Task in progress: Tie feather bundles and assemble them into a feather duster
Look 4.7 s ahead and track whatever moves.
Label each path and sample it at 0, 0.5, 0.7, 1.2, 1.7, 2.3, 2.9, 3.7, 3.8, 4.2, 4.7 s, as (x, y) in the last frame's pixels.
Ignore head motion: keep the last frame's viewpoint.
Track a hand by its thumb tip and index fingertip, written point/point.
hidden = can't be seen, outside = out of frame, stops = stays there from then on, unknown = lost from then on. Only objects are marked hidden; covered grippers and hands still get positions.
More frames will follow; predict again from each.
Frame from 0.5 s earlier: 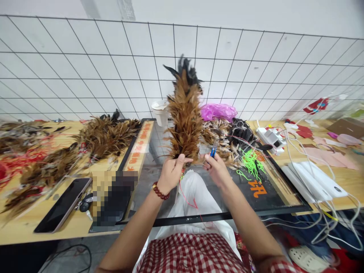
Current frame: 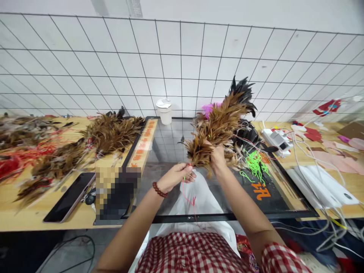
brown feather duster with black tip: (219, 125) (196, 117) (196, 119) (200, 118) (200, 122) (205, 123) (201, 125) (195, 118) (190, 118) (199, 122) (201, 120)
blue thread snips: (215, 154) (215, 155) (216, 149) (212, 121) (209, 118) (238, 104) (222, 112) (236, 104) (208, 137) (241, 104) (239, 99)
left hand: (193, 166)/(191, 168) (187, 158)/(187, 164) (183, 158)/(183, 165) (186, 160)/(186, 168) (182, 160)/(183, 159) (182, 159)/(182, 162) (190, 165)/(184, 163) (182, 159)/(186, 166) (180, 158)/(186, 166) (183, 162)/(188, 172) (190, 162)/(191, 168)
right hand: (204, 141)/(206, 136) (212, 155)/(216, 158) (215, 154)/(213, 156) (212, 130)/(216, 128) (212, 125)/(216, 125) (233, 110)/(238, 112) (219, 120)/(223, 121) (230, 113)/(229, 113) (209, 137)/(210, 134) (229, 106)/(223, 112) (198, 125)/(199, 123)

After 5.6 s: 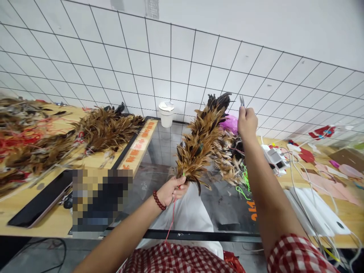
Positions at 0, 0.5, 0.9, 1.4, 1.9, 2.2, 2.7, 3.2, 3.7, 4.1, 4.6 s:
brown feather duster with black tip: (202, 139) (197, 139) (196, 143) (192, 139) (203, 144) (204, 140) (194, 146) (193, 132) (195, 141) (193, 136) (190, 136)
blue thread snips: (242, 104) (223, 121) (219, 137) (215, 160) (217, 124) (189, 164) (216, 150) (208, 144) (199, 138) (189, 173) hidden
left hand: (185, 177)/(182, 184) (183, 186)/(178, 192) (190, 192)/(186, 198) (186, 174)/(181, 180) (190, 181)/(186, 186) (185, 175)/(185, 187) (178, 186)/(185, 196) (184, 177)/(179, 184) (182, 177)/(180, 190) (177, 184)/(182, 189) (173, 195)/(179, 200)
right hand: (235, 110)/(234, 116) (219, 128)/(220, 133) (202, 144)/(199, 151) (209, 164)/(204, 158) (216, 132)/(213, 126) (194, 168)/(189, 158) (217, 139)/(212, 145) unknown

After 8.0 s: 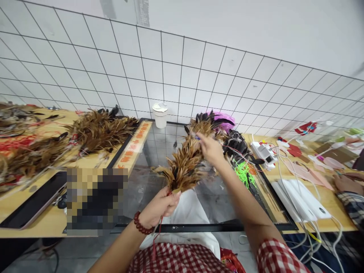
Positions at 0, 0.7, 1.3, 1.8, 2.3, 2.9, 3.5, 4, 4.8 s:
brown feather duster with black tip: (191, 155) (191, 147) (193, 154) (187, 158) (184, 163) (198, 129) (203, 111) (194, 104) (217, 112)
blue thread snips: (195, 136) (214, 125) (213, 128) (231, 126) (210, 133) (222, 119) (202, 121) (197, 131) (219, 109)
left hand: (181, 191)/(174, 197) (170, 188)/(177, 200) (165, 192)/(166, 186) (151, 196)/(153, 188) (165, 198)/(164, 198) (185, 155)/(177, 169) (188, 129)/(189, 145) (184, 133)/(185, 138) (191, 134)/(189, 139)
right hand: (201, 142)/(198, 134) (214, 136)/(211, 125) (213, 138)/(211, 129) (231, 130)/(230, 124) (212, 144)/(210, 135) (219, 128)/(217, 118) (209, 127)/(207, 117) (204, 132)/(200, 120) (223, 108)/(217, 113)

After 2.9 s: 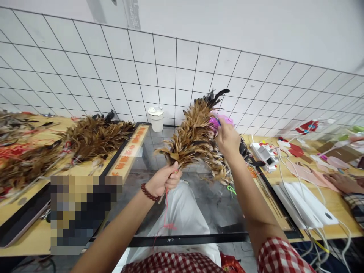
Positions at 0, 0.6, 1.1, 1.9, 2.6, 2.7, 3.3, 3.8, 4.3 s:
brown feather duster with black tip: (193, 133) (199, 114) (189, 107) (213, 114) (211, 117) (209, 116) (213, 111) (191, 118) (163, 82)
blue thread snips: (218, 121) (198, 124) (193, 135) (215, 111) (236, 89) (234, 88) (226, 100) (220, 110) hidden
left hand: (179, 162)/(172, 176) (184, 133)/(185, 150) (179, 137)/(181, 143) (187, 138)/(185, 143) (189, 142)/(188, 148) (189, 142)/(188, 149) (192, 146)/(191, 153) (187, 138)/(189, 141) (159, 131)/(156, 129)
right hand: (215, 131)/(213, 120) (205, 131)/(203, 120) (200, 136)/(196, 124) (220, 110)/(214, 115) (234, 98)/(233, 90) (232, 103)/(231, 90) (227, 108)/(220, 114) (217, 115)/(210, 116) unknown

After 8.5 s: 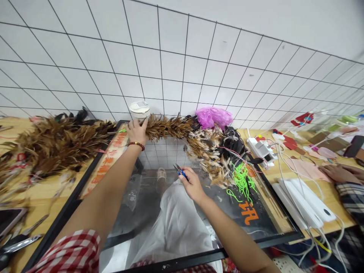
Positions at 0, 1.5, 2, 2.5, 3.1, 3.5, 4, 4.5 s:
brown feather duster with black tip: (169, 127) (165, 137) stops
blue thread snips: (181, 172) (183, 170) (183, 175) (270, 192) (270, 211) stops
bunch of loose brown and white feathers: (208, 152) (208, 152) (208, 152) (208, 152) (206, 150) (203, 150) (201, 152) (199, 153)
right hand: (180, 175)/(179, 179) (183, 171)/(182, 173) (181, 174)/(181, 178) (272, 196)/(269, 190) (208, 168)/(208, 152) (196, 164)/(192, 155) (218, 171)/(213, 166) (212, 164)/(207, 161)

